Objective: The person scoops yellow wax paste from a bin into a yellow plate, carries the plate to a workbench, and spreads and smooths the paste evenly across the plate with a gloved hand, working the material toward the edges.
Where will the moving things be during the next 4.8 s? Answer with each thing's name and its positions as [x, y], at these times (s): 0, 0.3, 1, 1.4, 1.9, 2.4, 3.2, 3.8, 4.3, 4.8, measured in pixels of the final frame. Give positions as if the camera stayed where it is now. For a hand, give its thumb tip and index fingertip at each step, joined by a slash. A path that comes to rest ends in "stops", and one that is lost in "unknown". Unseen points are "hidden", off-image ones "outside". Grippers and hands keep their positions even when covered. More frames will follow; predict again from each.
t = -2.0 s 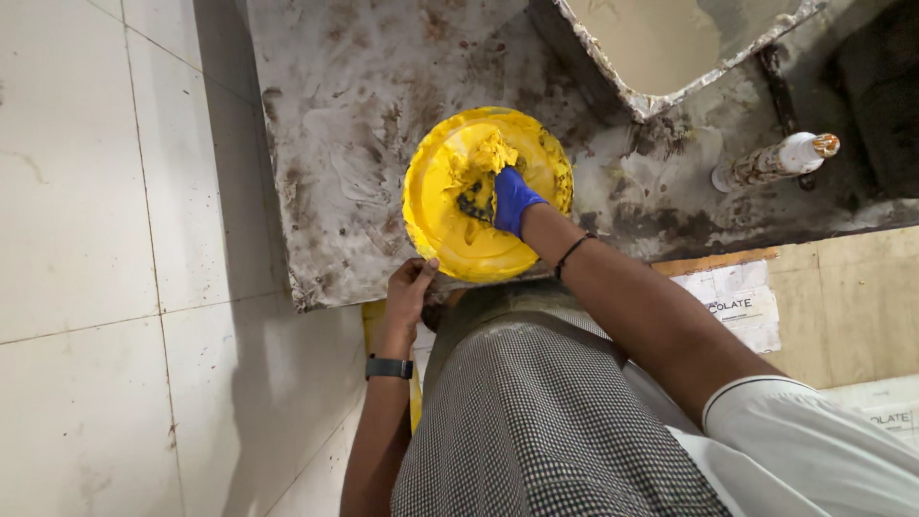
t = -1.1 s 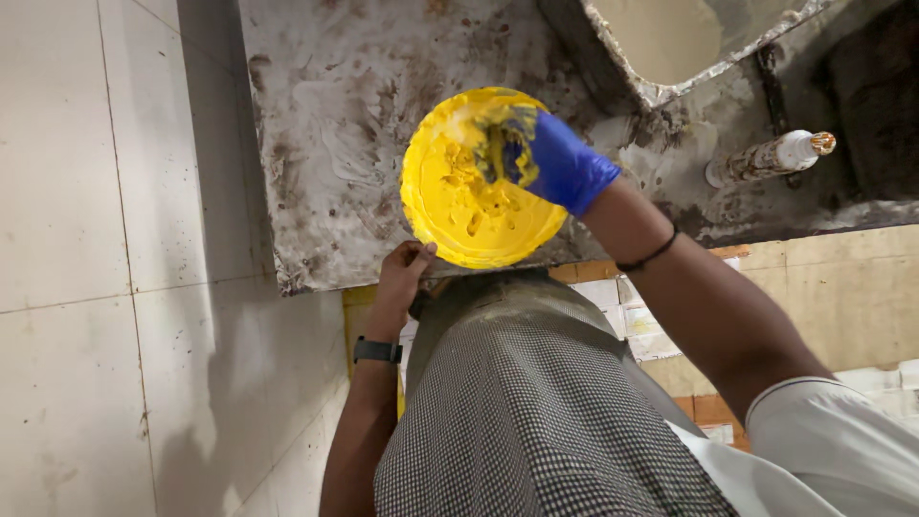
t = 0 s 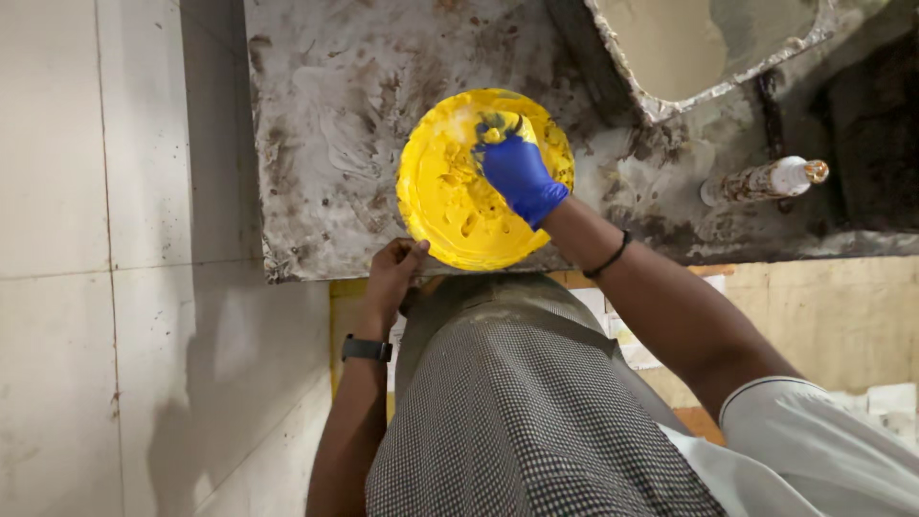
round bowl of yellow paste: [485, 180] [491, 179] [500, 174] [498, 175] [499, 171] [507, 171] [504, 171] [514, 169] [510, 170] [506, 171]
left hand: [423, 244]/[422, 254] [430, 243]/[427, 253] [441, 240]/[437, 249] [438, 238]/[435, 250] [440, 236]/[438, 246] [448, 237]/[445, 250] [446, 236]/[443, 248] [455, 238]/[451, 249] [449, 239]/[447, 250] [446, 237]/[446, 247]
right hand: [468, 142]/[465, 129] [485, 195]/[493, 180] [490, 170]/[503, 166] [483, 164]/[483, 158] [470, 193]/[482, 185] [518, 178]/[523, 175] [487, 156]/[505, 132] [490, 199]/[495, 189] [526, 175]/[521, 162] [509, 175]/[499, 150]

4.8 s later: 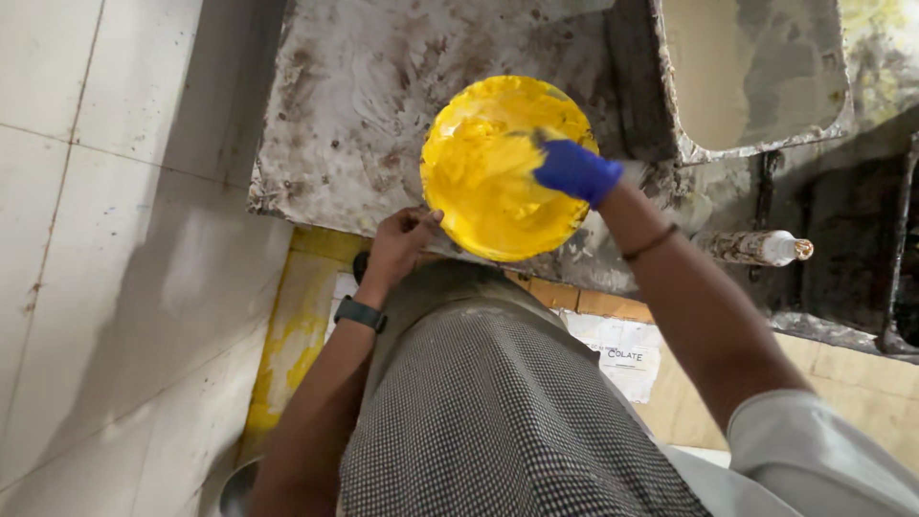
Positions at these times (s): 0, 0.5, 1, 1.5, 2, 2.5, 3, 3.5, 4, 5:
left hand: [436, 215]/[431, 226] [445, 218]/[437, 225] [453, 215]/[440, 222] [446, 230]/[421, 182] [441, 228]/[409, 180] [442, 230]/[431, 179] [442, 234]/[397, 181] [443, 232]/[409, 195] [440, 231]/[409, 199] [448, 232]/[418, 204]
right hand: [513, 172]/[510, 145] [520, 211]/[514, 201] [522, 160]/[506, 137] [504, 151]/[510, 145] [479, 211]/[467, 193] [493, 202]/[491, 189] [449, 205]/[449, 177] [503, 205]/[489, 180] [497, 167]/[510, 157] [514, 198]/[522, 195]

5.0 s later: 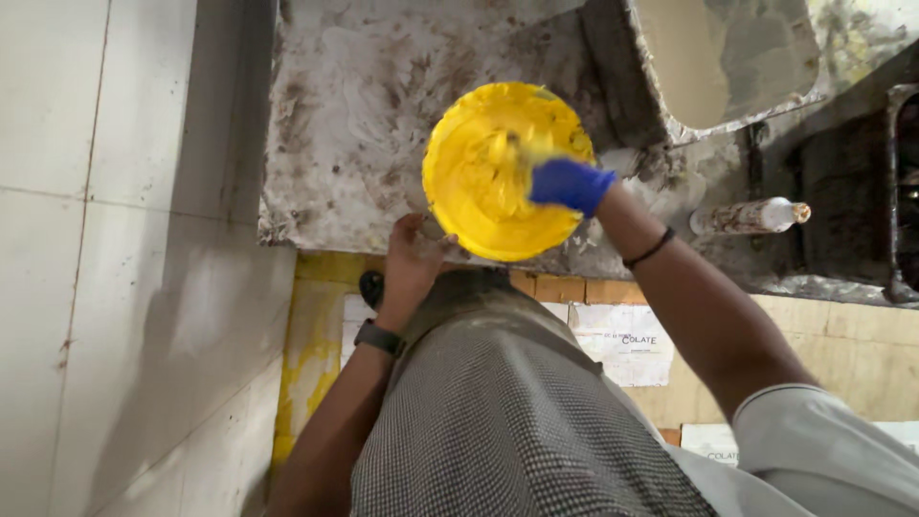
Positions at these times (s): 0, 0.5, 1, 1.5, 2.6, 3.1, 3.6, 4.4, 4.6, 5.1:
right hand: [512, 199]/[518, 195] [504, 167]/[488, 142] [502, 223]/[491, 190] [516, 162]/[519, 121] [539, 173]/[531, 124] [539, 142]/[544, 107] [484, 219]/[472, 196] [511, 162]/[519, 123] [517, 159]/[518, 111] [515, 181]/[502, 161]

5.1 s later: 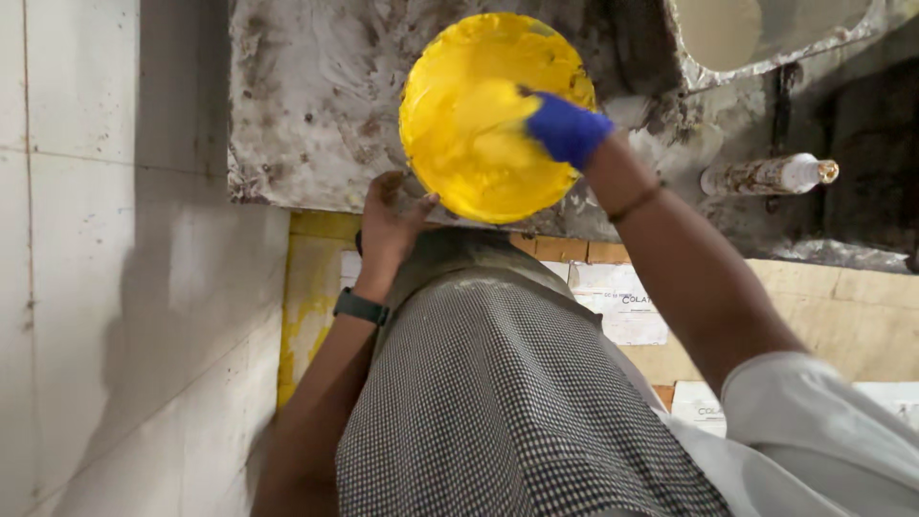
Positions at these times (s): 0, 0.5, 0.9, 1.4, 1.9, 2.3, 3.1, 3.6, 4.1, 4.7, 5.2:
right hand: [504, 127]/[491, 104] [500, 124]/[493, 74] [503, 119]/[484, 94] [512, 175]/[510, 160] [480, 96]/[477, 65] [473, 173]/[470, 152] [506, 175]/[497, 158] [484, 113]/[488, 74] [497, 154]/[478, 131] [503, 163]/[499, 145] [493, 111]/[483, 79]

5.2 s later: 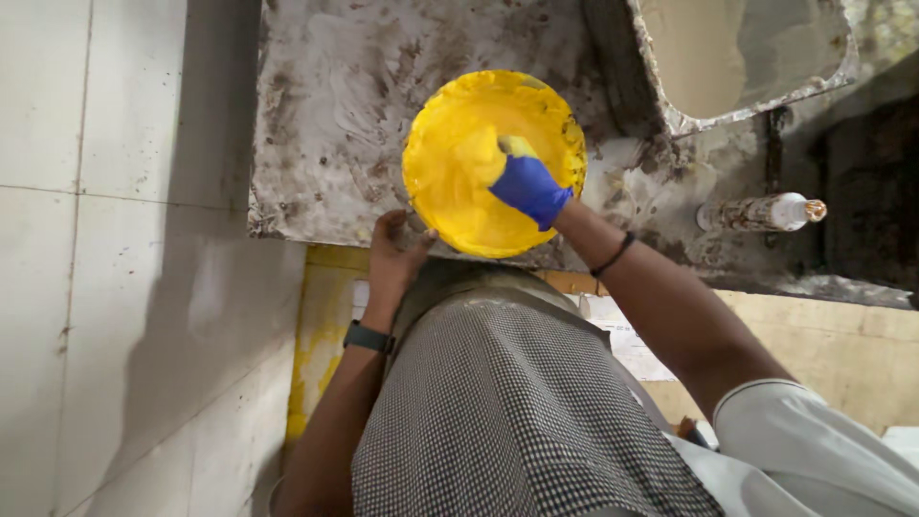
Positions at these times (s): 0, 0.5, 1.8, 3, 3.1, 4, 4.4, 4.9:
left hand: [433, 233]/[402, 212] [439, 233]/[408, 213] [444, 234]/[411, 208] [425, 217]/[413, 200] [426, 222]/[409, 202] [436, 218]/[420, 205] [434, 220]/[419, 203] [426, 218]/[409, 207]
right hand: [487, 153]/[477, 124] [490, 210]/[481, 192] [507, 158]/[500, 122] [474, 186]/[438, 157] [470, 158]/[445, 132] [522, 152]/[491, 150] [501, 128]/[501, 100] [494, 211]/[494, 202]

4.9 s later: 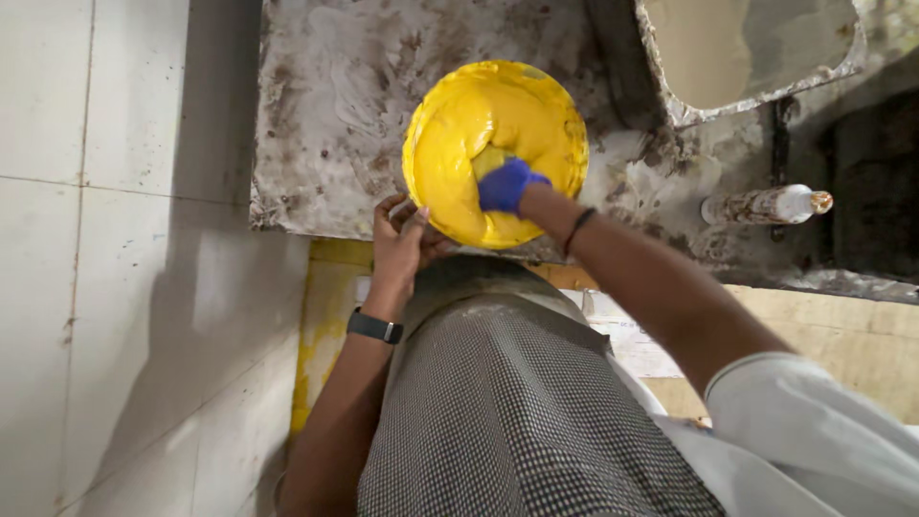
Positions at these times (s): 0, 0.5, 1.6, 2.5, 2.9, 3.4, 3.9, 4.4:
right hand: [492, 204]/[492, 195] [480, 115]/[468, 113] [527, 158]/[537, 150] [482, 175]/[479, 154] [487, 165]/[482, 168] [489, 205]/[480, 178] [511, 109]/[505, 113] [487, 202]/[472, 184]

